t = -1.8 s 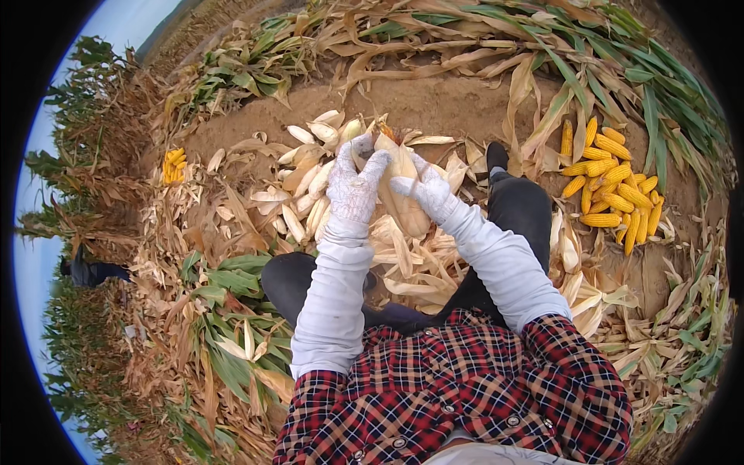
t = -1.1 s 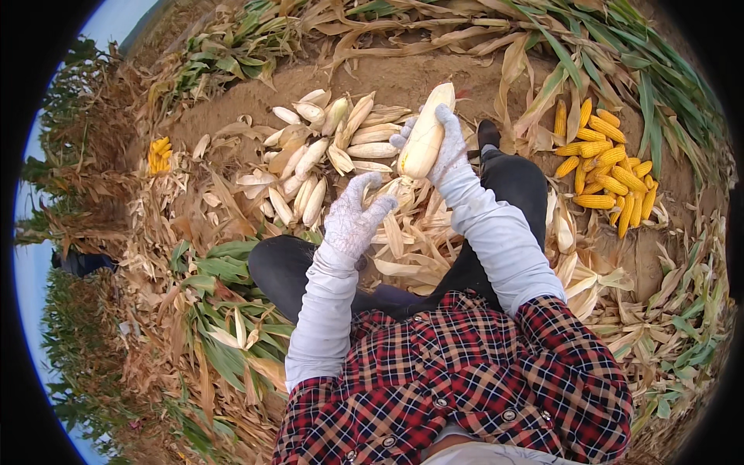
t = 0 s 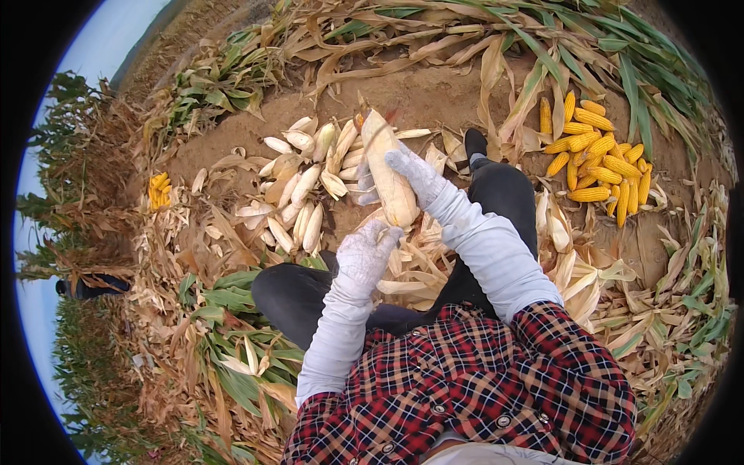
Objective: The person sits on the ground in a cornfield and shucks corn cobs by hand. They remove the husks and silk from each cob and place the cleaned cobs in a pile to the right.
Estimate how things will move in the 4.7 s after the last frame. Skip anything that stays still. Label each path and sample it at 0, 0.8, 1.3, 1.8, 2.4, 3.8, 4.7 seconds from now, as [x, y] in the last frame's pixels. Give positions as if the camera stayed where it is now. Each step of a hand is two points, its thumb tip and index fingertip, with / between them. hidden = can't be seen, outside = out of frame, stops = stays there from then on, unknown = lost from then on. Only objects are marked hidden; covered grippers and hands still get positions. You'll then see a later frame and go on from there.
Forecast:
ear of corn: [388, 170] [394, 163] [440, 128] [388, 156] [347, 199] [352, 206] [360, 201]
left hand: [396, 234]/[387, 232] [393, 234]/[400, 243] [381, 246]/[372, 238] [419, 254]/[420, 243] [330, 192]/[327, 175] [304, 187]/[305, 182] [348, 222]/[344, 208]
right hand: [383, 157]/[366, 149] [400, 142]/[371, 144] [459, 114]/[399, 112] [393, 144]/[381, 134] [351, 179]/[341, 165] [341, 212]/[338, 192] [358, 174]/[339, 188]

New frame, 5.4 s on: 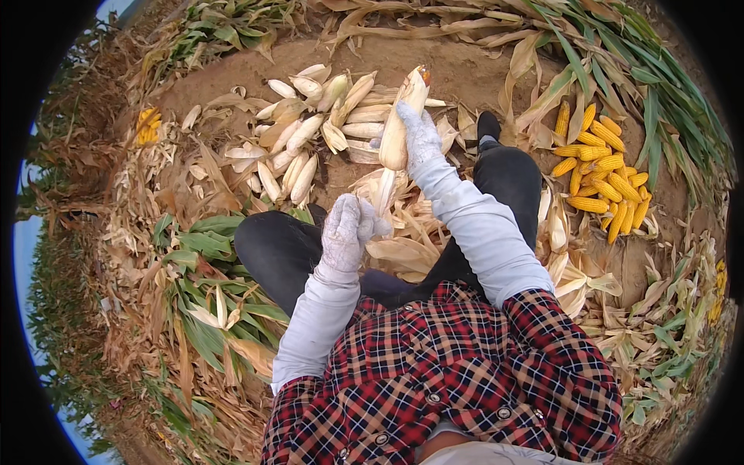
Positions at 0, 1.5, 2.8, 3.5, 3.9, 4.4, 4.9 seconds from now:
ear of corn: [402, 120] [401, 131] [406, 122] [384, 143] [403, 133] [403, 160] [381, 196]
left hand: [348, 200]/[365, 208] [411, 191]/[398, 185] [391, 192]/[386, 181] [345, 105]/[347, 102] [307, 147]/[320, 159] [351, 146]/[357, 147] [367, 160]/[368, 158]
right hand: [403, 104]/[401, 104] [424, 101]/[396, 111] [391, 123]/[396, 104] [376, 141]/[376, 119] [409, 109]/[393, 115] [404, 142]/[391, 150] [388, 169]/[373, 177]

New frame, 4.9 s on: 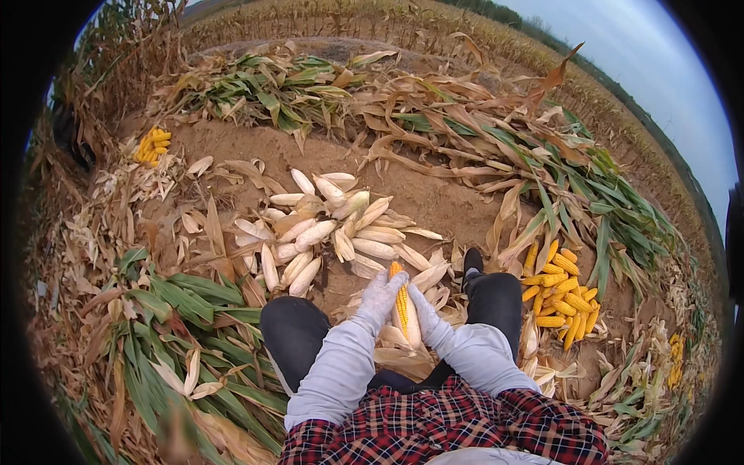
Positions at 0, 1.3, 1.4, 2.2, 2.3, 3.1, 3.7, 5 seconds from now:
ear of corn: [402, 306] [399, 306] [400, 306] [402, 304] [403, 304] [398, 306] [379, 301] [386, 298]
left hand: [405, 273]/[396, 272] [403, 276]/[387, 271] [403, 275]/[388, 270] [397, 272]/[391, 269] [397, 271]/[392, 269] [379, 270]/[378, 269] [364, 275]/[367, 271] [357, 272]/[362, 271]
right hand: [410, 284]/[393, 289] [410, 286]/[391, 289] [411, 286]/[392, 289] [415, 284]/[394, 289] [416, 284]/[394, 289] [412, 286]/[391, 292] [387, 279]/[370, 282] [393, 279]/[376, 285]

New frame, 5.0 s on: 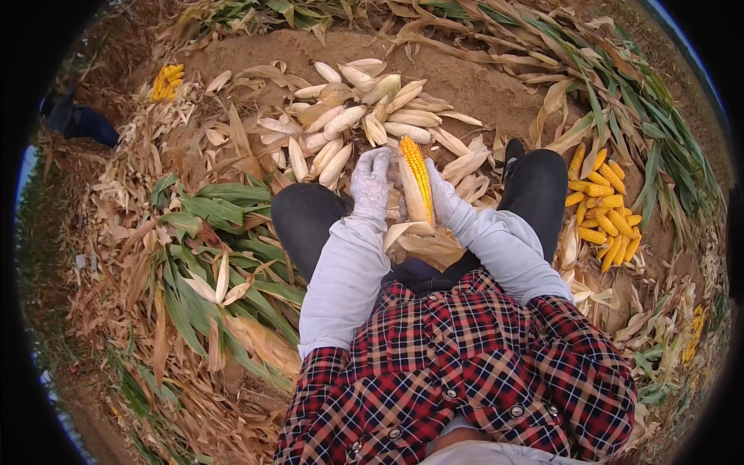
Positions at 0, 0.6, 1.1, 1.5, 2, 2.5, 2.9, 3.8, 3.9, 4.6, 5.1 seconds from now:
ear of corn: [415, 183] [424, 189] [429, 181] [438, 174] [437, 163] [449, 159] [458, 154] [444, 162] [442, 163] [469, 153] [465, 157]
left hand: [380, 153]/[387, 152] [405, 154]/[411, 150] [403, 150]/[403, 153] [409, 149]/[414, 144] [429, 166]/[429, 163] [431, 163]/[438, 157] [414, 198]/[405, 193] [425, 138]/[412, 137] [420, 139]/[409, 141] [455, 177]/[436, 139] [443, 167]/[437, 147]
right hand: [422, 162]/[404, 169] [430, 170]/[416, 173] [448, 161]/[421, 165] [456, 155]/[421, 157] [451, 157]/[425, 152] [454, 151]/[436, 149] [463, 147]/[463, 140] [441, 165]/[440, 138] [444, 161]/[438, 140] [460, 148]/[459, 138] [454, 150]/[456, 141]

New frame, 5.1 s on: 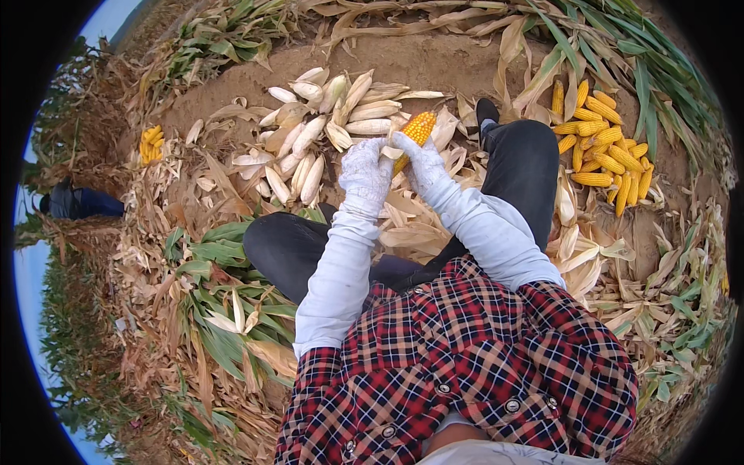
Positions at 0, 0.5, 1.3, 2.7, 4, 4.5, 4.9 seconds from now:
ear of corn: [412, 141] [416, 132] [411, 141] [401, 155] [434, 123] [395, 161] [378, 193]
bunch of pale corn husks: hidden hidden hidden hidden [354, 136] [340, 125] [319, 116]
left hand: [391, 158]/[379, 140] [328, 176]/[316, 179] [388, 152]/[382, 138] [362, 135]/[362, 133] [305, 161]/[302, 164] [351, 140]/[377, 131] [317, 147]/[348, 139]
right hand: [395, 138]/[400, 126] [419, 117]/[423, 112] [408, 145]/[399, 119] [407, 151]/[394, 120] [441, 112]/[452, 98] [390, 182]/[399, 151] [403, 191]/[384, 178]

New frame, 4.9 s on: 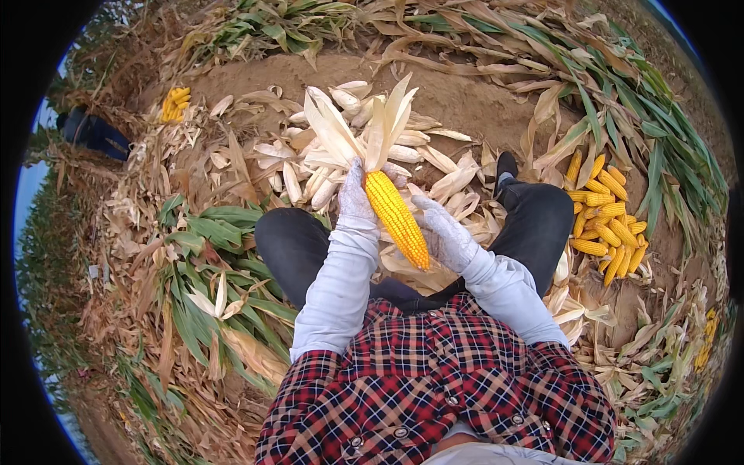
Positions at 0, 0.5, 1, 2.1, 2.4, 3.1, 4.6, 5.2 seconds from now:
ear of corn: [396, 217] [416, 216] [418, 196] [420, 212] [416, 234] [428, 250] [433, 234] [437, 189]
bunch of pale corn husks: [360, 130] [391, 153] [393, 155] [390, 170] [379, 169] [418, 198] [381, 137] [357, 160]
left hand: [351, 159]/[380, 160] [411, 200]/[414, 178] [358, 178]/[355, 165] [397, 147]/[406, 156] [353, 144]/[366, 140] [404, 210]/[413, 174] [380, 126]/[394, 130] [384, 181]/[382, 173]
right hand: [427, 222]/[408, 205] [407, 227]/[412, 194] [407, 224]/[428, 188] [405, 237]/[416, 209] [406, 245]/[396, 219] [402, 245]/[402, 215] [422, 226]/[403, 208] [424, 210]/[440, 181]

